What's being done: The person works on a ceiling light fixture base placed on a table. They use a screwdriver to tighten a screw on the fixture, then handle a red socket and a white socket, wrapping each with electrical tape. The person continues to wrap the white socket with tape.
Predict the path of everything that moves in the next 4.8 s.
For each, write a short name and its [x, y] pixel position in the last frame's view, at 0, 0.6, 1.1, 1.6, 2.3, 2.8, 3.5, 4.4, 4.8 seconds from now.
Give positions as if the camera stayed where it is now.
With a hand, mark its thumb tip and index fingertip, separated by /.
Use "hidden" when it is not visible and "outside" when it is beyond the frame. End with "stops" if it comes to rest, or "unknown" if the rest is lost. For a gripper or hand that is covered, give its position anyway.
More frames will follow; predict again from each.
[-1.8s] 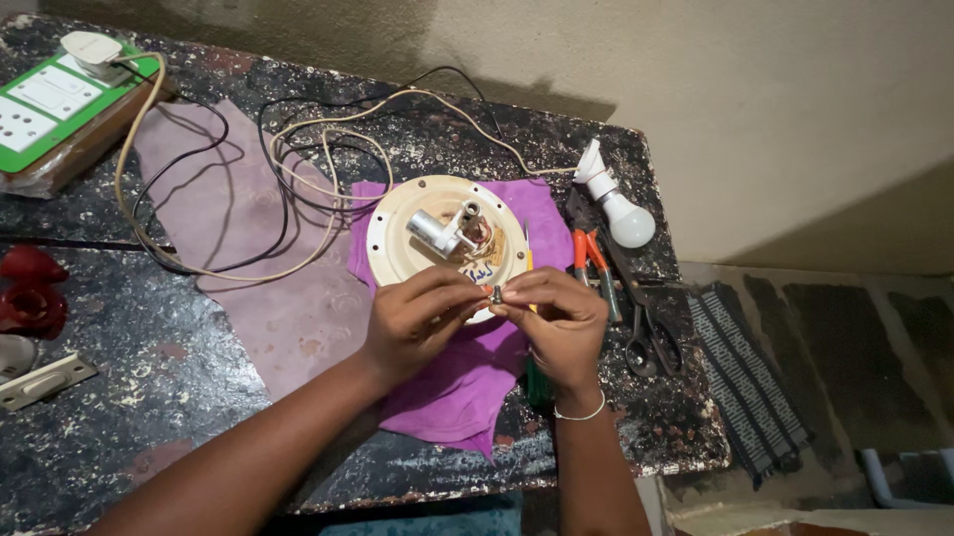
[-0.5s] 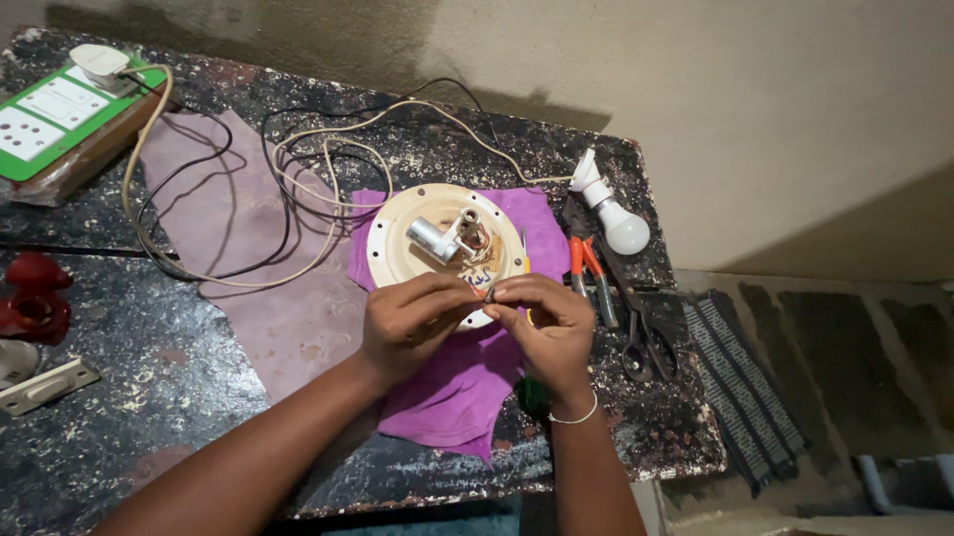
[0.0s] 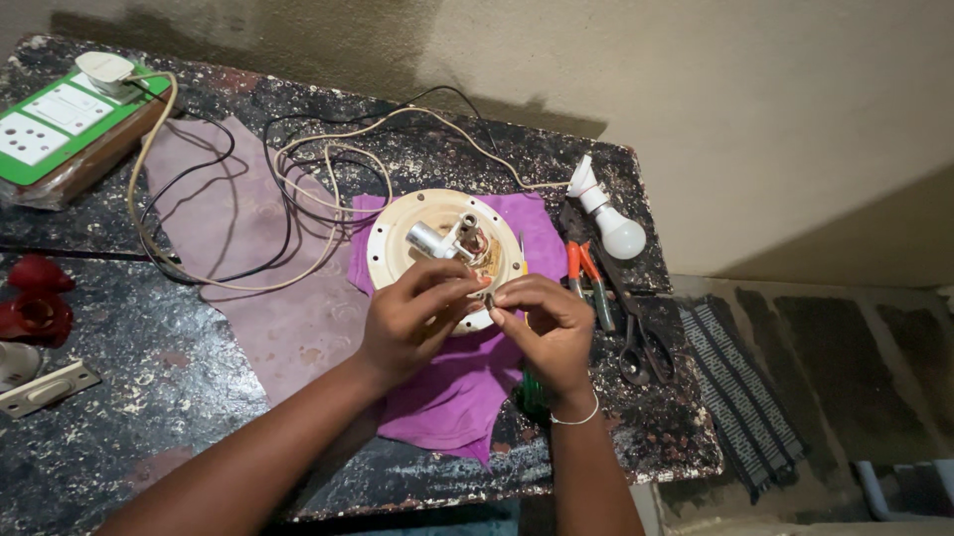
green-handled screwdriver: [528, 323] [528, 323] [528, 323] [528, 323] [528, 323] [528, 323] [528, 323] [528, 323] [539, 350]
small metal screw: [490, 301] [489, 304] [489, 303] [502, 306] [492, 311] [492, 311] [491, 311] [506, 319] [505, 319]
left hand: [473, 307]/[480, 283] [477, 309]/[475, 295] [479, 314]/[477, 293] [449, 296]/[463, 274] [448, 297]/[463, 285] [448, 299]/[464, 287] [447, 298]/[462, 289] [481, 339]/[493, 319] [477, 347]/[488, 334]
right hand: [494, 313]/[499, 304] [494, 316]/[496, 297] [494, 311]/[495, 297] [510, 312]/[509, 299] [501, 318]/[500, 302] [510, 320]/[495, 303] [513, 325]/[495, 306] [570, 371]/[535, 353] [552, 376]/[536, 359]

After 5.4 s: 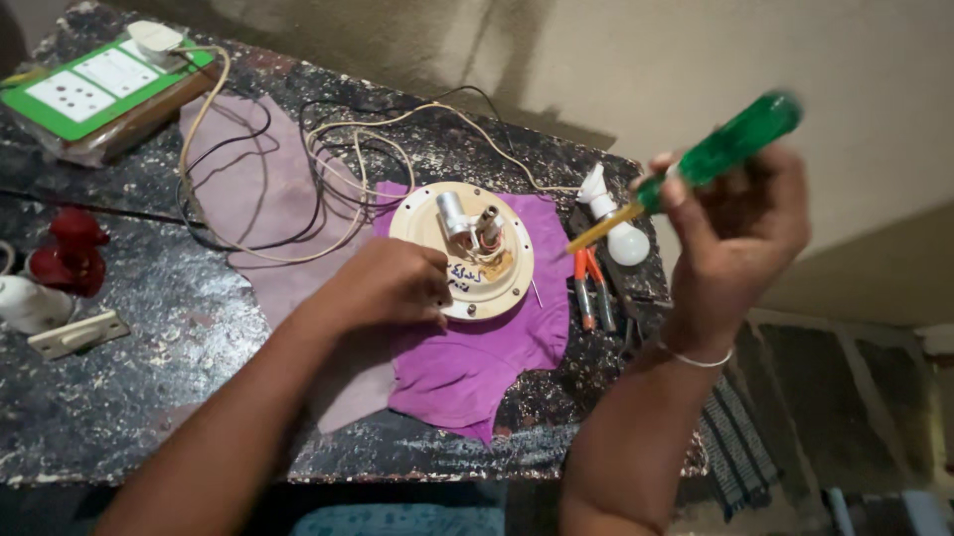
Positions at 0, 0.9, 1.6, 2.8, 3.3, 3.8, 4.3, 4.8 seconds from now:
green-handled screwdriver: [665, 183] [555, 219] [554, 244] [545, 240] [536, 237] stops
left hand: [439, 320]/[443, 305] [459, 321]/[460, 311] [463, 324]/[461, 311] [457, 320]/[463, 308] [462, 326]/[462, 309] [463, 327]/[460, 308] [453, 332]/[461, 307] [453, 330]/[462, 307]
right hand: [662, 180]/[709, 157] [557, 220]/[584, 141] [598, 260]/[580, 175] [547, 236]/[567, 184] [524, 226]/[543, 160] [529, 224]/[534, 150] [522, 225]/[530, 149] [533, 210]/[548, 159]

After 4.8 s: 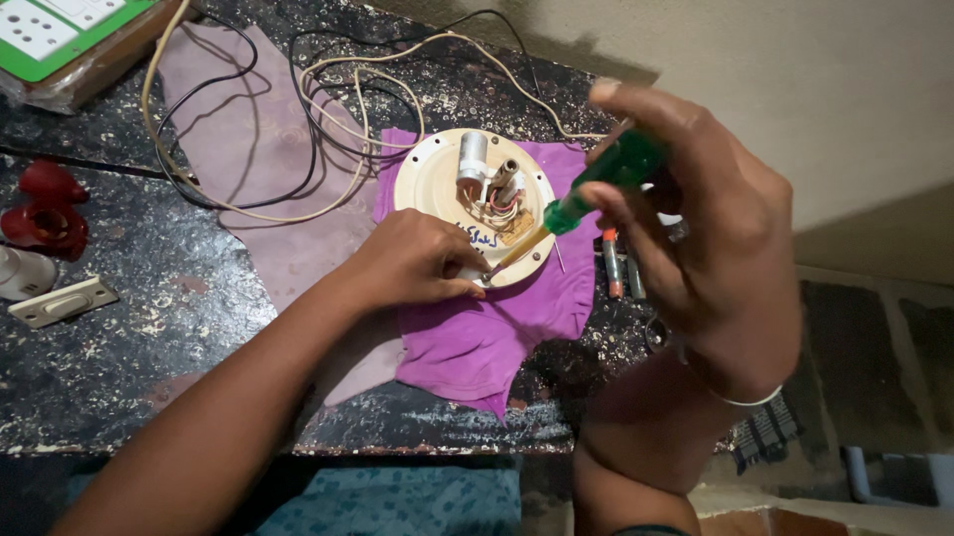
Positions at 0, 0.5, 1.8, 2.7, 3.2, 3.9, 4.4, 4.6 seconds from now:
green-handled screwdriver: [575, 204] [586, 208] [591, 212] stops
right hand: [583, 171]/[610, 102] [600, 168]/[622, 102] [613, 176]/[639, 107] [627, 180]/[636, 105] [594, 178]/[631, 126] [608, 175]/[635, 95] [602, 186]/[629, 116] [603, 166]/[634, 118]

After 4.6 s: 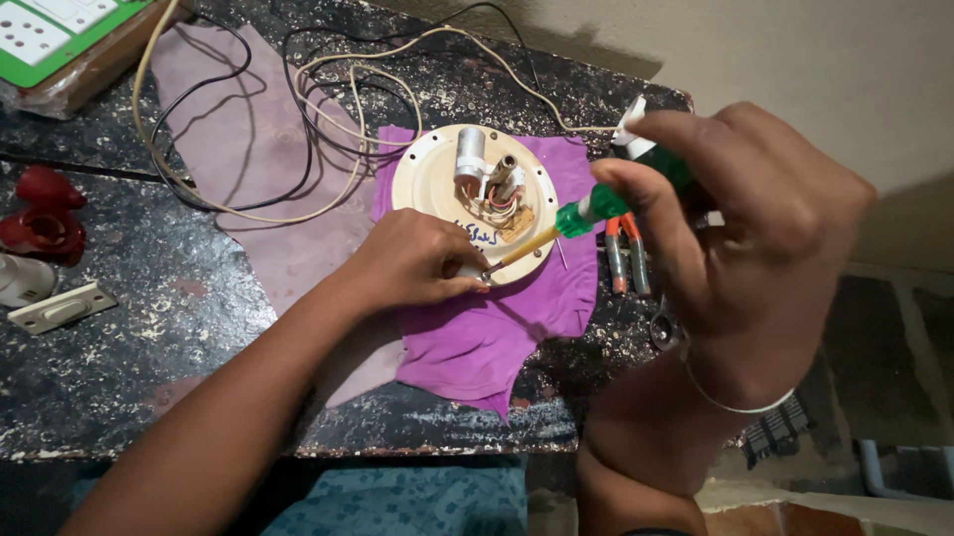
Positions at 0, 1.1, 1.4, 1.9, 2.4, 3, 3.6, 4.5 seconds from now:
right hand: [599, 160]/[630, 110] [612, 168]/[636, 133] [606, 151]/[627, 114] [605, 168]/[626, 126] [658, 183]/[647, 101] [598, 174]/[627, 121] [597, 178]/[633, 130] [646, 199]/[625, 108]

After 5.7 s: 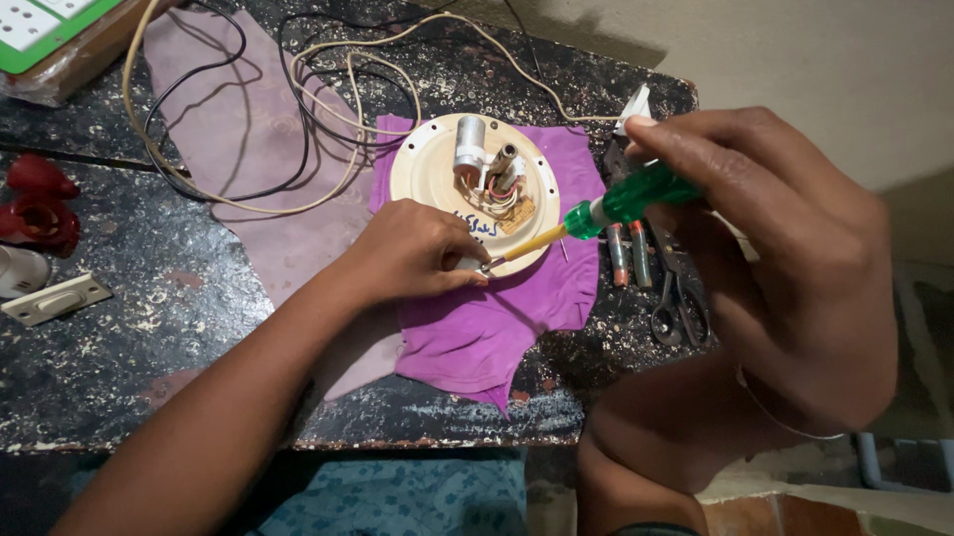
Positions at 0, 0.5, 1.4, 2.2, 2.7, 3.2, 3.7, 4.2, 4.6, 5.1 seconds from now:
green-handled screwdriver: [599, 211] [591, 211] [595, 206] [594, 198] [591, 193] [587, 201] [604, 189] [592, 185] [591, 190] [586, 195]
right hand: [667, 208]/[630, 118] [661, 208]/[620, 116] [665, 204]/[631, 110] [607, 171]/[641, 122] [604, 153]/[628, 93] [593, 175]/[635, 122] [637, 133]/[652, 60] [640, 147]/[657, 69] [612, 138]/[636, 96] [587, 173]/[636, 103]

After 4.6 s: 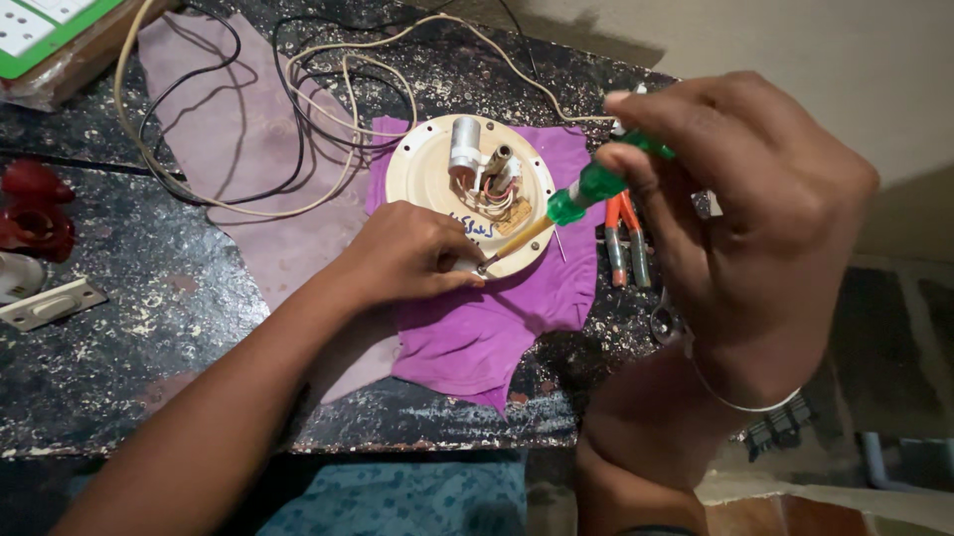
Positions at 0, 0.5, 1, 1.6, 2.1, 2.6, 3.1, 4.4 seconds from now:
right hand: [603, 140]/[626, 98] [580, 175]/[627, 105] [609, 163]/[619, 63] [613, 165]/[651, 105] [587, 186]/[619, 98] [587, 161]/[619, 63] [592, 148]/[621, 68] [579, 194]/[624, 105]

